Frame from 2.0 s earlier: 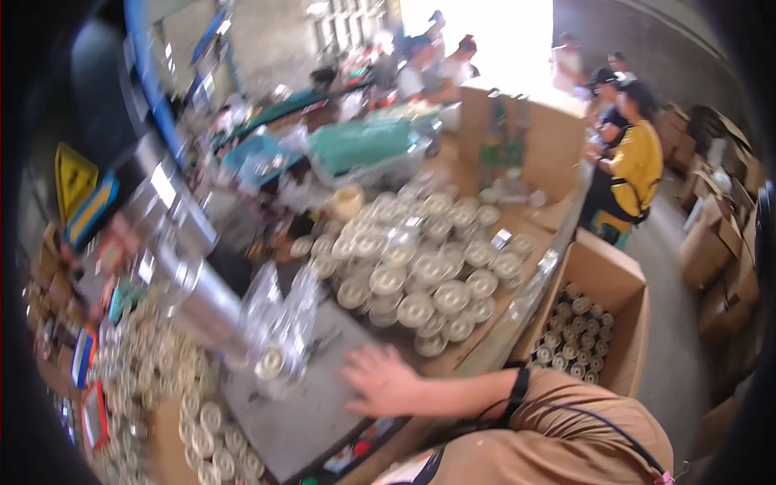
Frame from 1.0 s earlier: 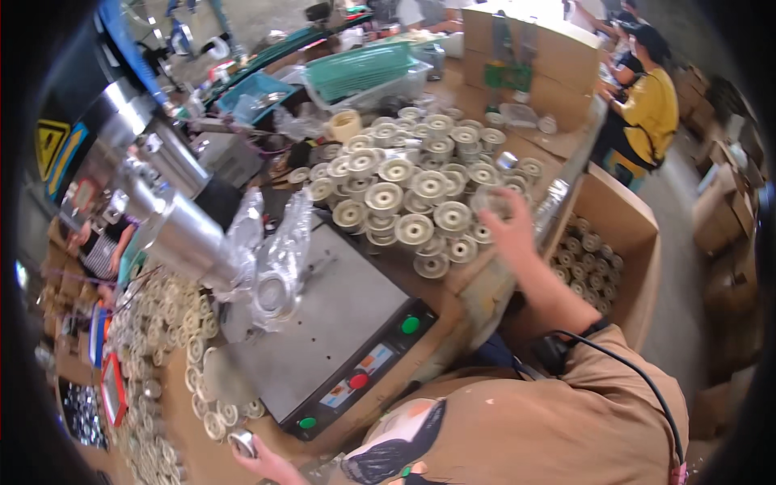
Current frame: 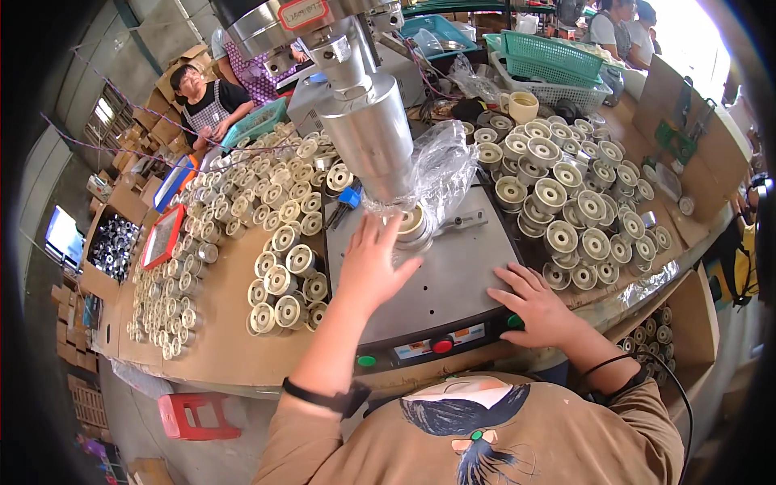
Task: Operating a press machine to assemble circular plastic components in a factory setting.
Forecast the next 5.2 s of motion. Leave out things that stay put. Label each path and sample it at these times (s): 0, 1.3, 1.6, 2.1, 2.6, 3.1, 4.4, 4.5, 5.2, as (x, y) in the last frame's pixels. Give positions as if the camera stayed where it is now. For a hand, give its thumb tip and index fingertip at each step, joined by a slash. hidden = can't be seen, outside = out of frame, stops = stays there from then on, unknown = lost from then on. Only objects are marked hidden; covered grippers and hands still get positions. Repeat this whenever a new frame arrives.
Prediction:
cream circular plastic component: (410, 223) (405, 223) (450, 212) (556, 217) hidden hidden hidden hidden hidden
clear plastic film sheet: (422, 182) (412, 193) (420, 172) (420, 172) (416, 166) (437, 193) (494, 298) (494, 294) (534, 371)
left hand: (414, 266)/(398, 213) (396, 236)/(371, 198) (358, 247)/(341, 211) (369, 235)/(343, 198) (369, 207)/(355, 195) (408, 271)/(405, 257) (439, 280)/(450, 279) (438, 280)/(448, 280) (494, 362)/(499, 359)
right hand: (512, 328)/(496, 293) (413, 233)/(422, 196) (449, 230)/(461, 188) (532, 248)/(543, 216) (382, 221)/(386, 185) (409, 224)/(404, 231) (489, 267)/(437, 312) (490, 266)/(439, 310) (499, 350)/(487, 354)

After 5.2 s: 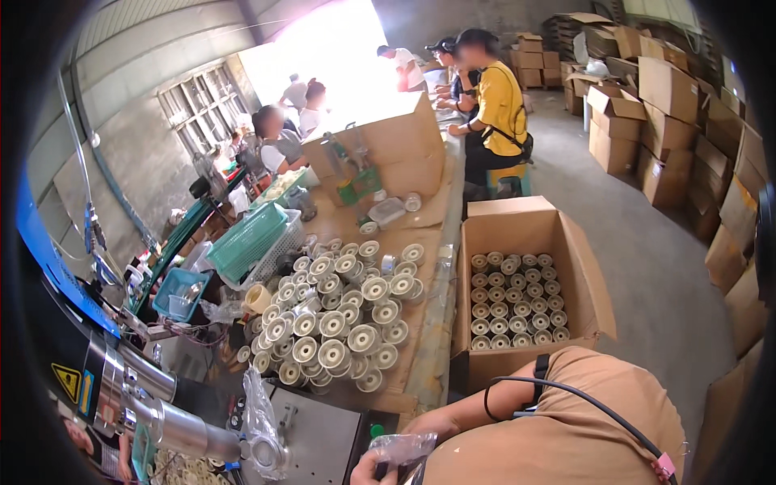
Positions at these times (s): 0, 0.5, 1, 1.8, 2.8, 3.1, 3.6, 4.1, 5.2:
clear plastic film sheet: (403, 449) (417, 465) (388, 468) (389, 454) (390, 457) (323, 452) (240, 474) (249, 458) (223, 462)
left hand: (393, 464)/(394, 459) (406, 470)/(410, 472) (376, 473)/(376, 471) (384, 461)/(379, 457) (360, 477)/(361, 472) (288, 474)/(287, 469) outside (318, 481)/(336, 465) (242, 461)/(246, 447)
right hand: (397, 452)/(398, 460) (409, 415)/(408, 424) (409, 413)/(399, 425) (391, 447)/(393, 446) (388, 432)/(392, 440) (341, 406)/(345, 416) (253, 411)/(253, 422) (239, 407)/(238, 415) (250, 423)/(245, 438)

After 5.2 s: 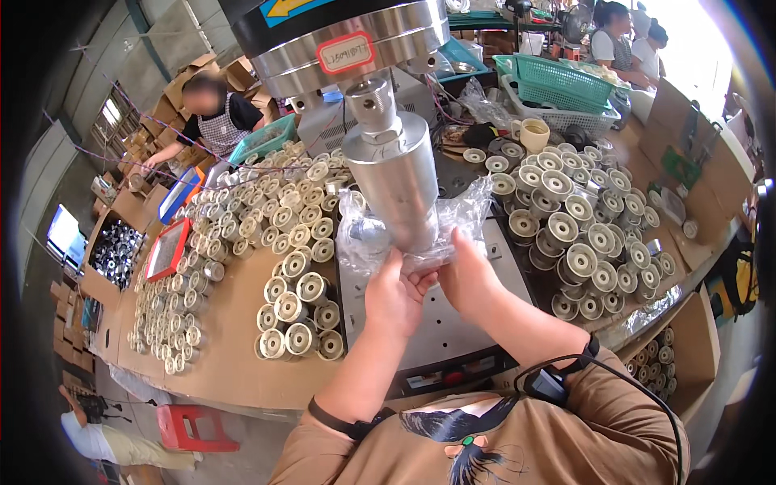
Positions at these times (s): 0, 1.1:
left hand: (392, 248)/(412, 239) (394, 242)/(396, 222)
right hand: (450, 228)/(420, 230) (462, 199)/(435, 199)

